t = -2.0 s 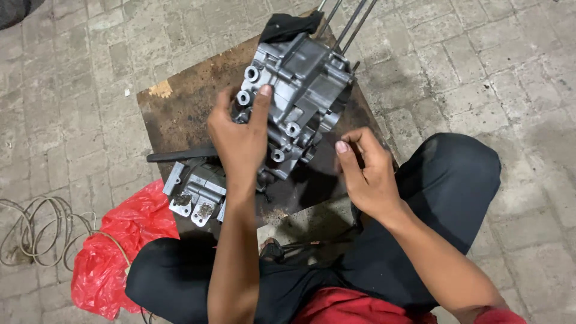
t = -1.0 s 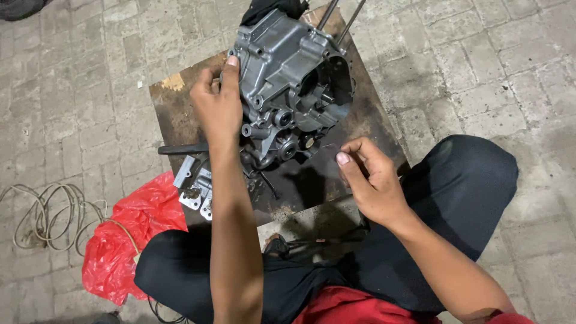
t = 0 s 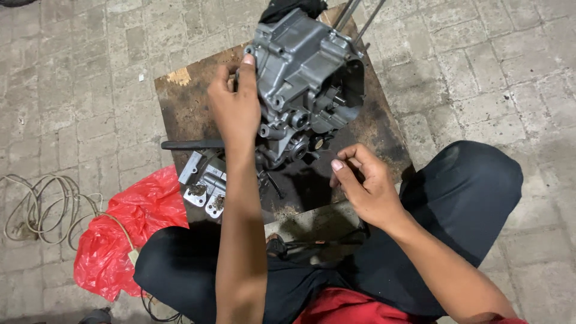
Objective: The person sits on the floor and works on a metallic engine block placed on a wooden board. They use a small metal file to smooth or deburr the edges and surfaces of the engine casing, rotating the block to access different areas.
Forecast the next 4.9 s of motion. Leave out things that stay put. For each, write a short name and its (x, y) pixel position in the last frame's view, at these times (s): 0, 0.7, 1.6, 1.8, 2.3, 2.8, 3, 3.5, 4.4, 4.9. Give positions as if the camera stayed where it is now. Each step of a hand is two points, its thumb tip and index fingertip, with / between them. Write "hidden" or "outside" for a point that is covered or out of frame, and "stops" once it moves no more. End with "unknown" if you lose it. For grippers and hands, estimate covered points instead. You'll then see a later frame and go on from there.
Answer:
grey metal engine block: (301, 83) (325, 77) (328, 63) (328, 68) stops
small flat metal file: (328, 153) (336, 128) (352, 75) (350, 58) (344, 56) (348, 52) (342, 59) (345, 58) (346, 57) (347, 63)
left hand: (246, 61)/(250, 74) (288, 40)/(276, 47) (318, 34)/(334, 14) stops
right hand: (335, 166)/(335, 167) (342, 141)/(340, 120) (360, 84)/(357, 69) (359, 72)/(355, 57) (353, 63)/(351, 46) (362, 58)/(357, 53) (356, 67)/(347, 55) (358, 64)/(351, 55) (363, 64)/(353, 45) (361, 76)/(350, 54)

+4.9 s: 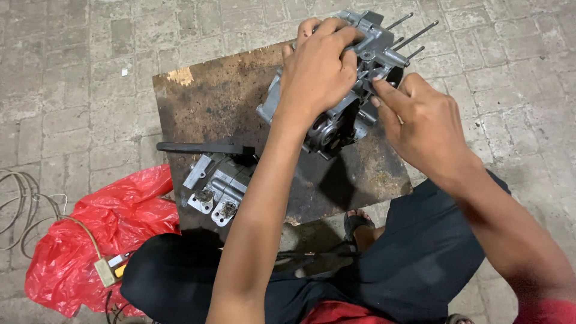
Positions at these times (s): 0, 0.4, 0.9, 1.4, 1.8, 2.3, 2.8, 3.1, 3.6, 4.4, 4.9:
grey metal engine block: (347, 88) (347, 88) (349, 88) (348, 88) (348, 88) (352, 86) (355, 88) (358, 86) (355, 86) stops
small flat metal file: (372, 87) (372, 83) (378, 75) (378, 79) (383, 81) (382, 79) (404, 74) (402, 83) (387, 77) (386, 69) (384, 76)
left hand: (341, 56)/(357, 38) (342, 57)/(357, 40) (346, 56)/(360, 40) (343, 58)/(358, 41) (345, 58)/(360, 42) (386, 93)/(372, 90) (369, 53)/(372, 54) (367, 53)/(357, 69) (367, 63)/(366, 66) (364, 53)/(365, 58) (366, 54)/(366, 57)
right hand: (383, 101)/(376, 80) (388, 94)/(383, 77) (388, 79)/(385, 72) (386, 82)/(385, 78) (392, 82)/(394, 91) (391, 87)/(392, 88) (412, 81)/(413, 81) (405, 91)/(404, 82) (388, 84)/(385, 81) (398, 80)/(387, 70) (389, 83)/(384, 76)

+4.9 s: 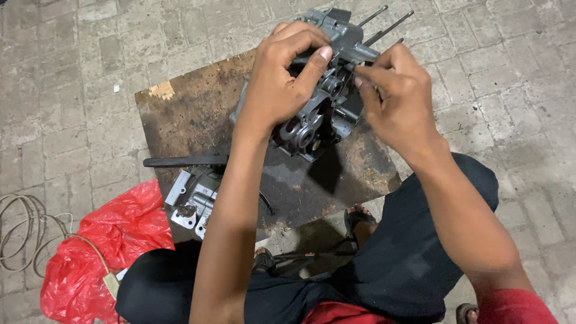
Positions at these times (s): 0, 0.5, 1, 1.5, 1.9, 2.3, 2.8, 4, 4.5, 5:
small flat metal file: (355, 71) (359, 79) (352, 93) (344, 98) (344, 92) (356, 83) (361, 84) (350, 84) (367, 85) (340, 91)
left hand: (325, 54)/(327, 57) (325, 56)/(325, 58) (324, 55)/(324, 56) (328, 58)/(328, 58) (328, 63)/(327, 62) (351, 94)/(339, 66) (339, 74)/(331, 77) (343, 82)/(334, 83) (322, 42)/(324, 59) (322, 48)/(325, 58)
right hand: (361, 77)/(354, 72) (364, 87)/(359, 84) (361, 102)/(355, 91) (356, 99)/(350, 99) (355, 98)/(350, 101) (368, 88)/(362, 87) (369, 91)/(368, 87) (353, 93)/(352, 88) (380, 90)/(375, 93) (348, 102)/(346, 88)

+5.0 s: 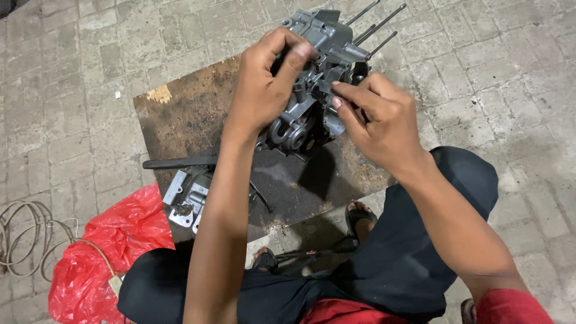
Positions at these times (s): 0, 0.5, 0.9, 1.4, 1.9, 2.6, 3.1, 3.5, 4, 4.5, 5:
grey metal engine block: (310, 85) (309, 85) (306, 86) (299, 85) (298, 84) (297, 83) (303, 86) stops
small flat metal file: (329, 89) (328, 86) (328, 88) (329, 79) (328, 76) (326, 77) (334, 79) (338, 76) (331, 84) stops
left hand: (307, 47)/(312, 57) (317, 54)/(312, 67) (316, 54)/(310, 66) (314, 39)/(313, 47) (315, 32)/(310, 47) (315, 38)/(312, 50) (319, 42)/(317, 52) (319, 46)/(313, 57) (319, 48)/(314, 56) stops
right hand: (338, 100)/(336, 86) (338, 92)/(334, 81) (335, 98)/(329, 83) (336, 85)/(333, 74) (334, 82)/(330, 72) (335, 83)/(329, 72) (339, 93)/(335, 77) (350, 79)/(349, 90) (340, 88)/(334, 73) (339, 87)/(339, 71) (340, 86)/(341, 71)

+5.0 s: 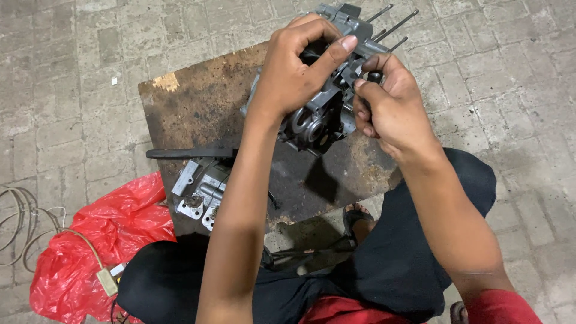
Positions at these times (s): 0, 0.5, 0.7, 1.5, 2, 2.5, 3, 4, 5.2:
small flat metal file: (350, 76) (350, 77) (347, 78) (358, 82) (358, 87) (364, 77) (380, 96) (362, 85) (357, 89)
left hand: (350, 44)/(341, 52) (351, 43)/(340, 52) (351, 42)/(342, 50) (350, 42)/(338, 54) (350, 50)/(340, 55) (351, 53)/(342, 59) (347, 56)/(337, 60) stops
right hand: (359, 83)/(362, 68) (359, 84)/(362, 68) (356, 85)/(360, 69) (365, 81)/(364, 73) (363, 84)/(365, 76) (371, 86)/(366, 76) (368, 98)/(368, 71) (367, 86)/(370, 88) (364, 91)/(365, 90)

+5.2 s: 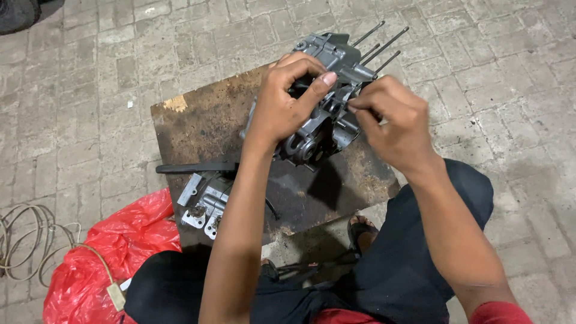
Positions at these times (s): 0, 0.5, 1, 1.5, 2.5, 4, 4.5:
grey metal engine block: (317, 100) (318, 100) (313, 100) (316, 99) (316, 97) (314, 109) (314, 124)
small flat metal file: (347, 105) (344, 110) (339, 115) (337, 105) (328, 104) (345, 100) (345, 134)
left hand: (333, 78)/(327, 82) (333, 78)/(326, 81) (330, 72)/(326, 80) (331, 68)/(325, 78) (332, 63)/(324, 71) (315, 78)/(318, 93) (306, 126)/(295, 139)
right hand: (354, 107)/(354, 106) (349, 116)/(353, 113) (342, 110)/(349, 116) (345, 117)/(341, 107) (340, 111)/(332, 102) (355, 110)/(356, 104) (356, 139)/(357, 134)

